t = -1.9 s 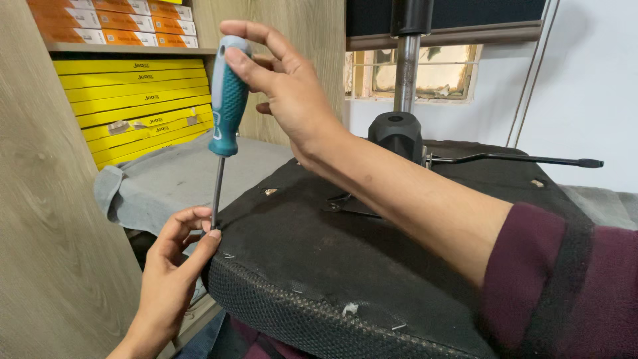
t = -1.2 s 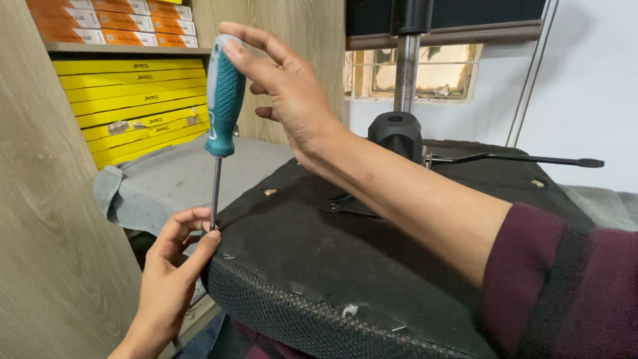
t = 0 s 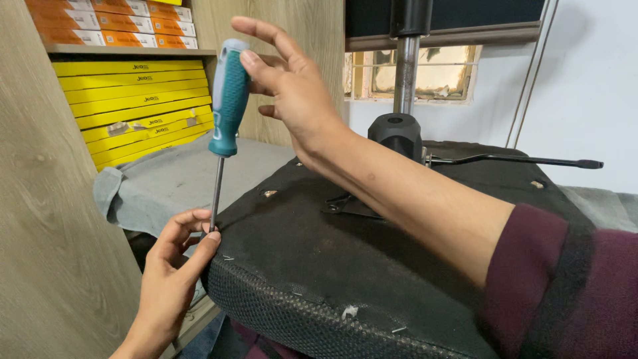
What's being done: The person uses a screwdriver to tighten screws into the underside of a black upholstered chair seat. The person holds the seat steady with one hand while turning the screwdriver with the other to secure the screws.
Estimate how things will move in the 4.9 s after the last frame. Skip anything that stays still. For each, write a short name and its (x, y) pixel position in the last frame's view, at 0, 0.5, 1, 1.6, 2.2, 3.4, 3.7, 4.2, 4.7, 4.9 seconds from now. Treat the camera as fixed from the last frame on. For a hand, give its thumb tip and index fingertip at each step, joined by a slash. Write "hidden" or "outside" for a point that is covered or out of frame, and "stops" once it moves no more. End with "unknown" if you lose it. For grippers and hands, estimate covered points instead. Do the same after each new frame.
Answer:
right hand: (245, 57)/(236, 29) (243, 49)/(225, 36) (238, 57)/(225, 43) (239, 56)/(228, 37) (254, 59)/(238, 45) (248, 47)/(231, 35) (245, 44)/(230, 35) (250, 50)/(232, 34) (237, 53)/(230, 41) (243, 49)/(235, 22)

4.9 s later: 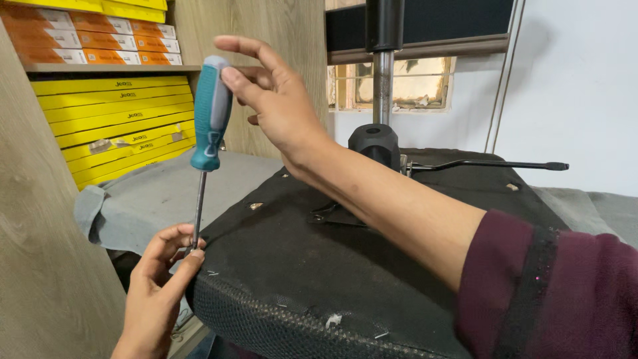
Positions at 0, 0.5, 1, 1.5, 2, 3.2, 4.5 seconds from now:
right hand: (221, 73)/(213, 48) (219, 73)/(211, 53) (225, 74)/(212, 58) (205, 87)/(206, 52) (205, 83)/(205, 52) (202, 86)/(199, 54) (217, 80)/(208, 59)

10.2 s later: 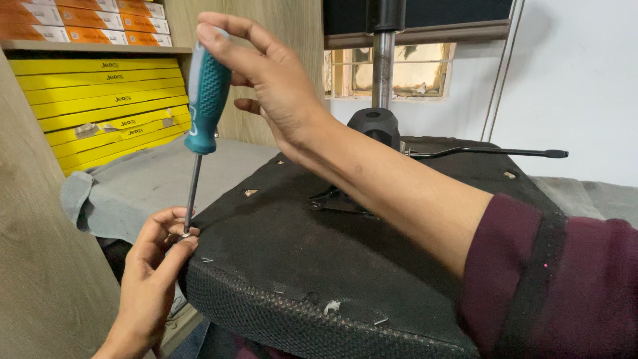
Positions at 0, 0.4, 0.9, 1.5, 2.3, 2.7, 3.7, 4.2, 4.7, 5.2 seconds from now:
teal and grey screwdriver: (203, 126) (203, 126) (201, 126) (201, 125) (202, 125) (197, 124) (199, 126) (208, 147) (200, 283) (162, 188)
left hand: (191, 242)/(189, 216) (193, 242)/(188, 216) (191, 242)/(189, 216) (191, 243)/(187, 217) (192, 242)/(183, 215) (192, 241)/(184, 215) (192, 242)/(184, 216) (197, 241)/(195, 219) (205, 211)/(193, 240) (185, 211)/(188, 223)
right hand: (214, 48)/(199, 33) (214, 49)/(205, 33) (206, 51)/(200, 27) (214, 40)/(205, 18) (212, 44)/(203, 21) (212, 44)/(200, 23) (202, 50)/(197, 25) (229, 63)/(215, 36) (180, 147)/(174, 150) (163, 223)/(168, 225)

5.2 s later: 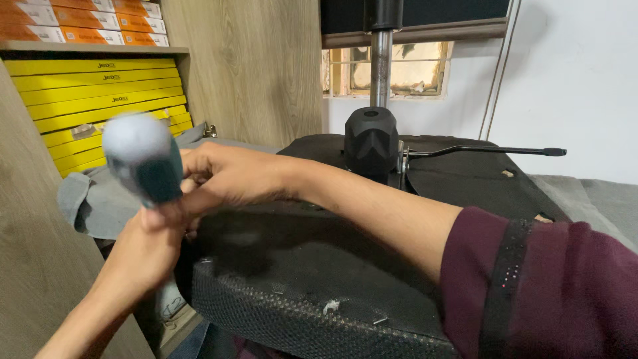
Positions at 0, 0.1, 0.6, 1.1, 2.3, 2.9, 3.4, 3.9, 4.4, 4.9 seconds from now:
teal and grey screwdriver: (158, 187) (166, 140) (204, 124) (204, 123) (200, 125) (206, 125) (202, 124) stops
left hand: (181, 210)/(184, 223) (189, 213)/(188, 230) (191, 237)/(189, 221) (187, 236)/(190, 223) (181, 236)/(187, 222) stops
right hand: (157, 221)/(163, 224) (150, 166)/(160, 185) (187, 115)/(197, 114) (181, 115)/(191, 112) (175, 121)/(188, 124) (213, 58)/(230, 33) (219, 45)/(209, 27) (220, 45)/(207, 32) (212, 51)/(208, 31) (213, 47)/(203, 21)

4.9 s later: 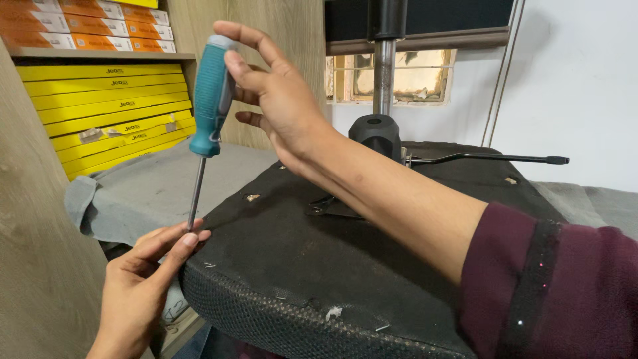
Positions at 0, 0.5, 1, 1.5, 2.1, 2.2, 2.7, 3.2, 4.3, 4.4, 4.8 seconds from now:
left hand: (188, 242)/(196, 227) (188, 242)/(195, 226) (188, 243)/(195, 228) (188, 242)/(196, 227) (175, 239)/(194, 227) (179, 242)/(194, 227) (188, 245)/(197, 226) (178, 243)/(193, 229) (187, 242)/(198, 228) (187, 243)/(197, 227) (180, 241)/(196, 225)
right hand: (224, 56)/(213, 31) (220, 51)/(212, 34) (215, 57)/(197, 31) (210, 64)/(200, 34) (225, 50)/(210, 32) (226, 45)/(208, 31) (217, 58)/(207, 33) (215, 62)/(213, 35) (209, 53)/(201, 28) (207, 61)/(202, 31) (220, 53)/(207, 30)

